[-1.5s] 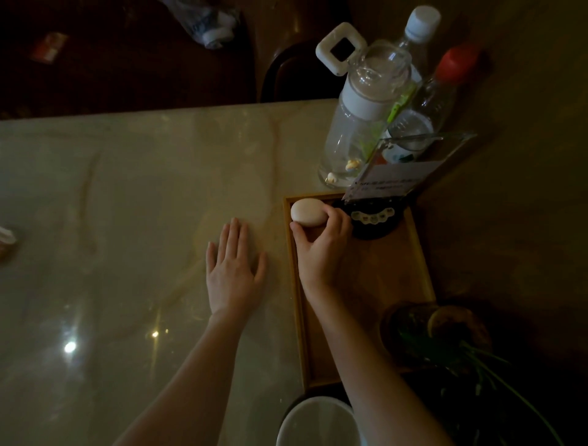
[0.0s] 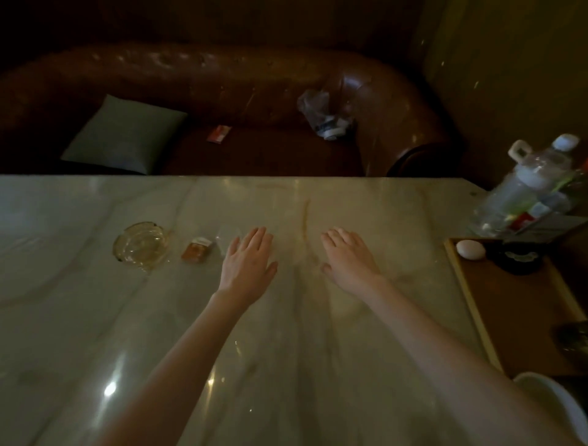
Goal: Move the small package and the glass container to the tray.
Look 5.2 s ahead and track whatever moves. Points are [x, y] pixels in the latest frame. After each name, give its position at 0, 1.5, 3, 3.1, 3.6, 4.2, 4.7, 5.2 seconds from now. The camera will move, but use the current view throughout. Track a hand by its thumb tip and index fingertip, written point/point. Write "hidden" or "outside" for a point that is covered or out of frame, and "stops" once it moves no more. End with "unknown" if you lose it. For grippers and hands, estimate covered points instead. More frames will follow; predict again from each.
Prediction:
small clear rectangular container: [227, 240] [237, 246] [500, 266] [503, 267] [499, 275] stops
small brown packet with white top: hidden [265, 254] [522, 288] [524, 290] [523, 291] [523, 291] [547, 289] [541, 291]
left hand: [277, 257]/[270, 227] [245, 263]/[231, 244] [500, 288]/[478, 264] [499, 290]/[485, 272] [500, 290]/[481, 269] [498, 289]/[477, 265] [453, 285]/[428, 264] [444, 293]/[424, 269]
right hand: [319, 261]/[321, 227] [268, 263]/[273, 250] [524, 294]/[528, 284] [523, 295]/[528, 286] [520, 296]/[528, 291] [520, 297]/[527, 290] [522, 295]/[521, 285] [494, 292]/[515, 290]

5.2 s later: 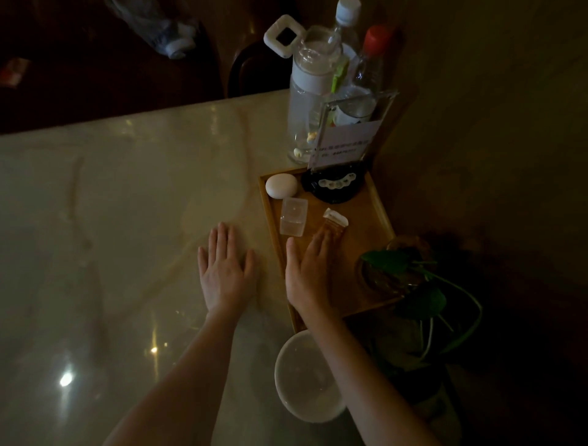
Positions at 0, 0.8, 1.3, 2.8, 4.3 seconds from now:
small clear rectangular container: [293, 217] [293, 217] [293, 217] [290, 210] [285, 202]
small brown packet with white top: [332, 226] [362, 207] stops
right hand: [288, 238]/[324, 226] [331, 207]/[367, 202] [333, 218]/[363, 199] [289, 224]/[295, 199] [308, 241]/[301, 217]

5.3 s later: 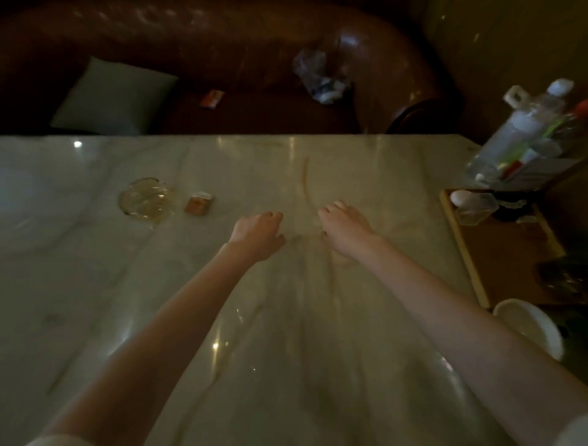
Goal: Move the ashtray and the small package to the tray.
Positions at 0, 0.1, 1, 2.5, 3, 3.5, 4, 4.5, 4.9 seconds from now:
small brown packet with white top: [198, 204] [198, 204] [196, 202] [352, 177] [507, 201] [520, 223] [495, 231] [493, 236] [493, 236]
round amber glass ashtray: [146, 200] [146, 200] [147, 195] [302, 187] [466, 216] [511, 255] [508, 270] [504, 272] [510, 268]
left hand: [286, 231]/[280, 212] [255, 223]/[248, 204] [172, 216]/[151, 174] [314, 219]/[314, 153] [476, 247]/[473, 182] [527, 285]/[520, 229] [526, 294]/[519, 246] [527, 290]/[520, 251] [533, 294]/[523, 243]
right hand: [324, 226]/[322, 217] [298, 221]/[296, 212] [195, 201]/[205, 183] [357, 171]/[358, 169] [516, 193]/[509, 195] [528, 221]/[520, 225] [504, 233]/[503, 231] [499, 238]/[503, 237] [503, 236]/[509, 235]

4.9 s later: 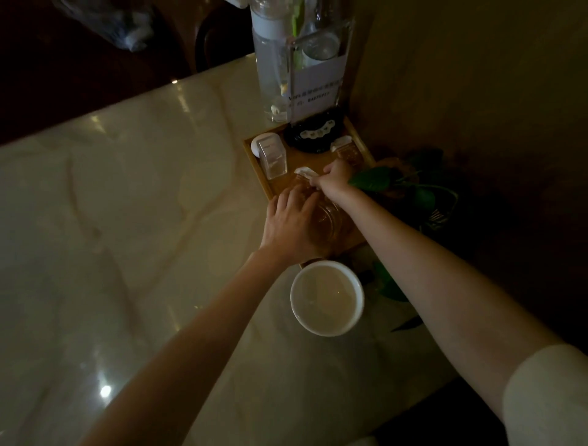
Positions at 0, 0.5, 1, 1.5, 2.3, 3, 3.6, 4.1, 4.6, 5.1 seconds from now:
small brown packet with white top: [305, 180] [303, 178] [305, 173] [299, 168] stops
left hand: [337, 243]/[319, 185] [261, 202]/[252, 181] [245, 216]/[226, 192] stops
right hand: [308, 180]/[322, 171] [312, 162]/[308, 167] [281, 181]/[301, 168] [289, 173]/[291, 169] [286, 184]/[293, 168] [294, 179]/[296, 159] [338, 231]/[340, 228] [342, 232]/[343, 228] [347, 231]/[347, 225] [348, 229]/[351, 223]

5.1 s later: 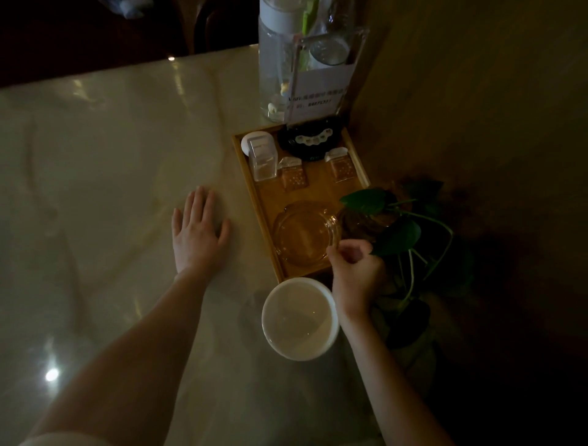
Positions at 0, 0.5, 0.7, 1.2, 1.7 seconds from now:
right hand: [333, 246]/[336, 241] [277, 196]/[286, 176] [265, 182]/[281, 162] [269, 182]/[282, 173] [265, 190]/[267, 181]

